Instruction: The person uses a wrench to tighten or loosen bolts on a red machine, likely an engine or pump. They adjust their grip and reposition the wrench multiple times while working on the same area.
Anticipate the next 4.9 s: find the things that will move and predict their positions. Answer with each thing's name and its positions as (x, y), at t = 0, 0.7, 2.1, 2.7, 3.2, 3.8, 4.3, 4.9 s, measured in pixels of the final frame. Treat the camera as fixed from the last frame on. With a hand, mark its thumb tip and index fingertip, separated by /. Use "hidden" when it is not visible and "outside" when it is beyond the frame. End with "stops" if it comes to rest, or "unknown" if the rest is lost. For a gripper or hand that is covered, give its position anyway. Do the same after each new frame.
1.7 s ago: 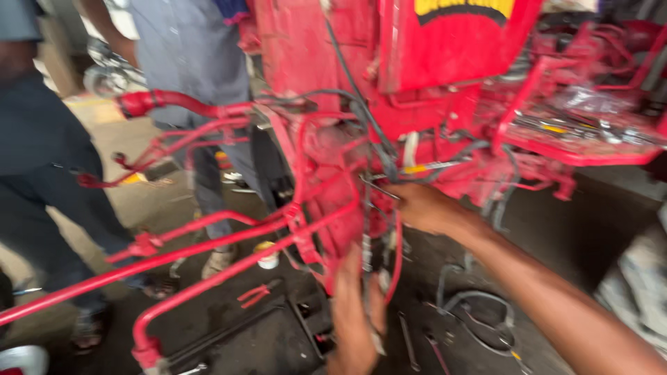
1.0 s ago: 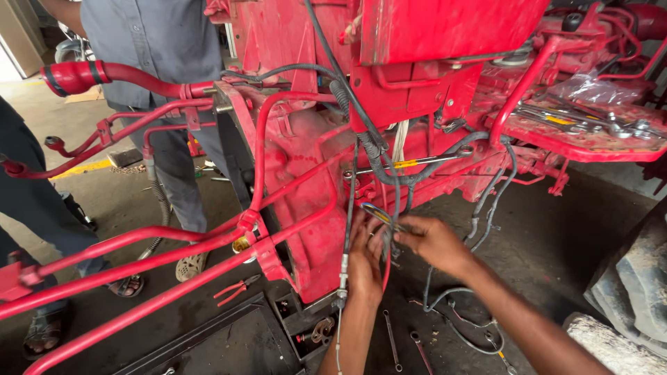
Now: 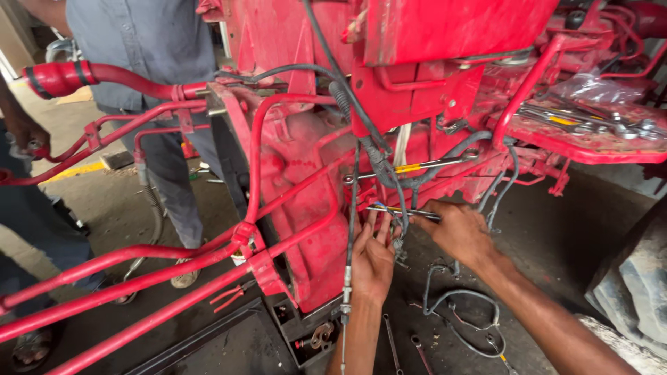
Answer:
ring wrench with yellow label: (411, 168) (419, 168) (397, 142) (405, 150) stops
ring wrench with yellow label: (402, 211) (418, 214) (411, 210) (396, 231) (384, 278) (381, 218) (385, 208) (387, 215)
left hand: (367, 227)/(361, 208) (414, 208)/(424, 206) (402, 210)/(422, 203) (377, 217)/(405, 224) (362, 242)/(380, 252) (365, 238)/(373, 231) (358, 225)/(354, 213) (360, 227)/(358, 215)
right hand: (414, 220)/(425, 213) (486, 123)/(484, 113) (429, 128)/(420, 125) (419, 240)/(416, 234) (405, 241)/(397, 244) (388, 222)/(381, 221) (387, 217)/(378, 209) (401, 224)/(402, 214)

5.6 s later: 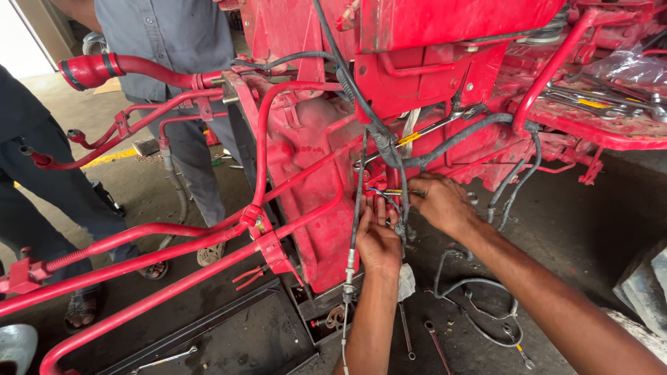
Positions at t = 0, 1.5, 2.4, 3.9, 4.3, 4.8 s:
ring wrench with yellow label: (415, 136) (415, 136) (416, 185) (412, 191) (399, 210) (399, 210)
ring wrench with yellow label: (396, 193) (410, 202) (415, 201) (414, 198) (398, 239) (423, 213)
right hand: (408, 197)/(407, 187) (426, 213)/(434, 204) (456, 211)/(452, 211) (461, 210)/(455, 202) (424, 259)/(410, 265) (454, 221)/(449, 215)

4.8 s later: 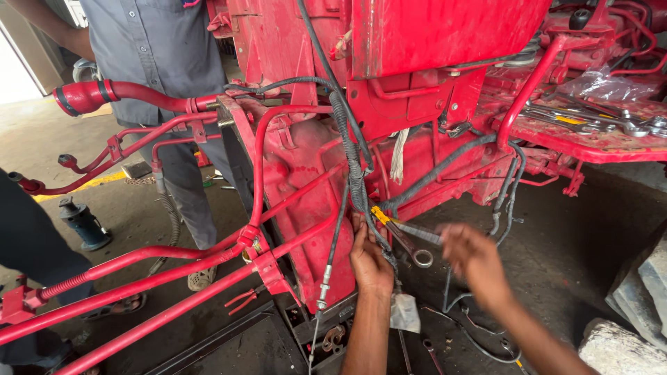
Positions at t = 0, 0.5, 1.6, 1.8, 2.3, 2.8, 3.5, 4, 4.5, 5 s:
ring wrench with yellow label: (394, 229) (394, 229) (407, 160) (405, 160) (406, 163) (407, 166) (408, 167) (423, 155) (497, 252) (425, 192)
ring wrench with yellow label: (415, 231) (415, 241) (397, 266) (395, 264) (388, 266) stops
left hand: (362, 226)/(358, 211) (371, 229)/(356, 212) (358, 221)/(362, 219) (357, 221)/(362, 219) (354, 221)/(361, 218) (352, 220)/(361, 219) (353, 221)/(366, 218) stops
right hand: (445, 238)/(440, 233) (438, 242)/(435, 230) (405, 180)/(375, 168) (404, 183)/(375, 172) (402, 184)/(375, 171) (403, 189)/(374, 173) (393, 187)/(383, 174) (400, 172)/(396, 160) (501, 258)/(481, 230) (423, 206)/(388, 169)

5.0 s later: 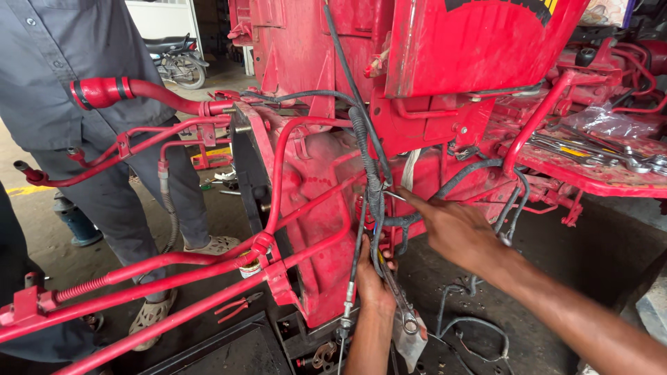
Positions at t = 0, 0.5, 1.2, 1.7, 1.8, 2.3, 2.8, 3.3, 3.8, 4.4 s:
ring wrench with yellow label: (438, 214) (423, 191) (428, 200) (421, 218) (419, 222) (414, 207) (418, 201) (424, 218) (414, 168) (422, 218)
right hand: (438, 227)/(404, 188) (411, 210)/(390, 198) (407, 213)/(387, 202) (380, 216)/(391, 228) (386, 215)/(392, 225) (397, 213)/(393, 215) (405, 202)/(391, 195) (386, 206)/(391, 217) (396, 184)/(401, 186) (390, 200)/(394, 210)

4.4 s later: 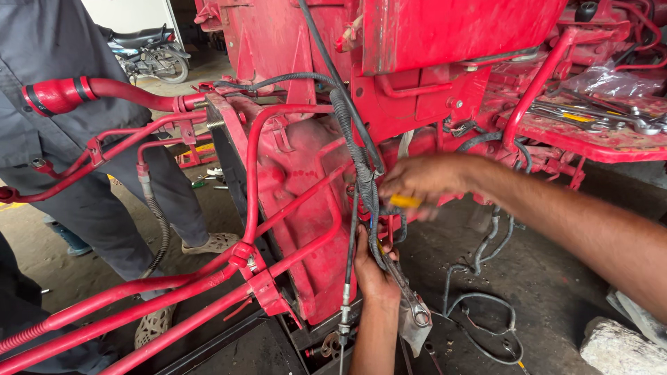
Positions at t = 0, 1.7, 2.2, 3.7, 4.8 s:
ring wrench with yellow label: (419, 204) (612, 57) hidden (557, 61) (478, 218)
ring wrench with yellow label: (400, 279) hidden hidden (393, 206) hidden
left hand: (357, 228)/(368, 226) (479, 260)/(496, 247) (487, 256)/(505, 241) (402, 223)/(397, 211) (358, 224)/(361, 220)
right hand: (383, 188)/(388, 198) (590, 73)/(591, 69) (613, 70)/(613, 64) (569, 83)/(563, 73) (481, 223)/(478, 212)

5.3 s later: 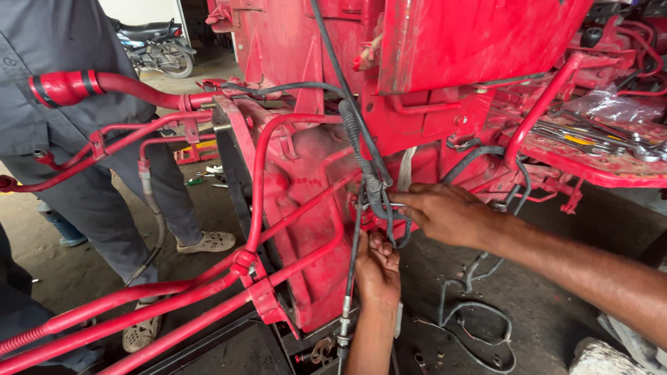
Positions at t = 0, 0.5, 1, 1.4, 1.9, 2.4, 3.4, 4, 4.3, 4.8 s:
ring wrench with yellow label: (427, 207) (437, 209) (423, 182) (458, 210) (423, 291) (428, 292) (442, 233) (416, 174) (422, 204) (413, 179)
ring wrench with yellow label: hidden hidden hidden hidden (405, 293) (403, 283) (394, 290) (388, 289) stops
left hand: (360, 232)/(370, 235) (362, 233)/(370, 238) (360, 232)/(370, 240) (358, 235)/(371, 246) (357, 244)/(371, 245) stops
right hand: (406, 212)/(390, 194) (426, 223)/(389, 197) (418, 198)/(388, 188) (448, 220)/(434, 204) (393, 268)/(382, 270) (402, 265)/(392, 273) (397, 222)/(385, 216) (396, 185)/(384, 182) (404, 209)/(392, 200) (392, 193)/(383, 190)

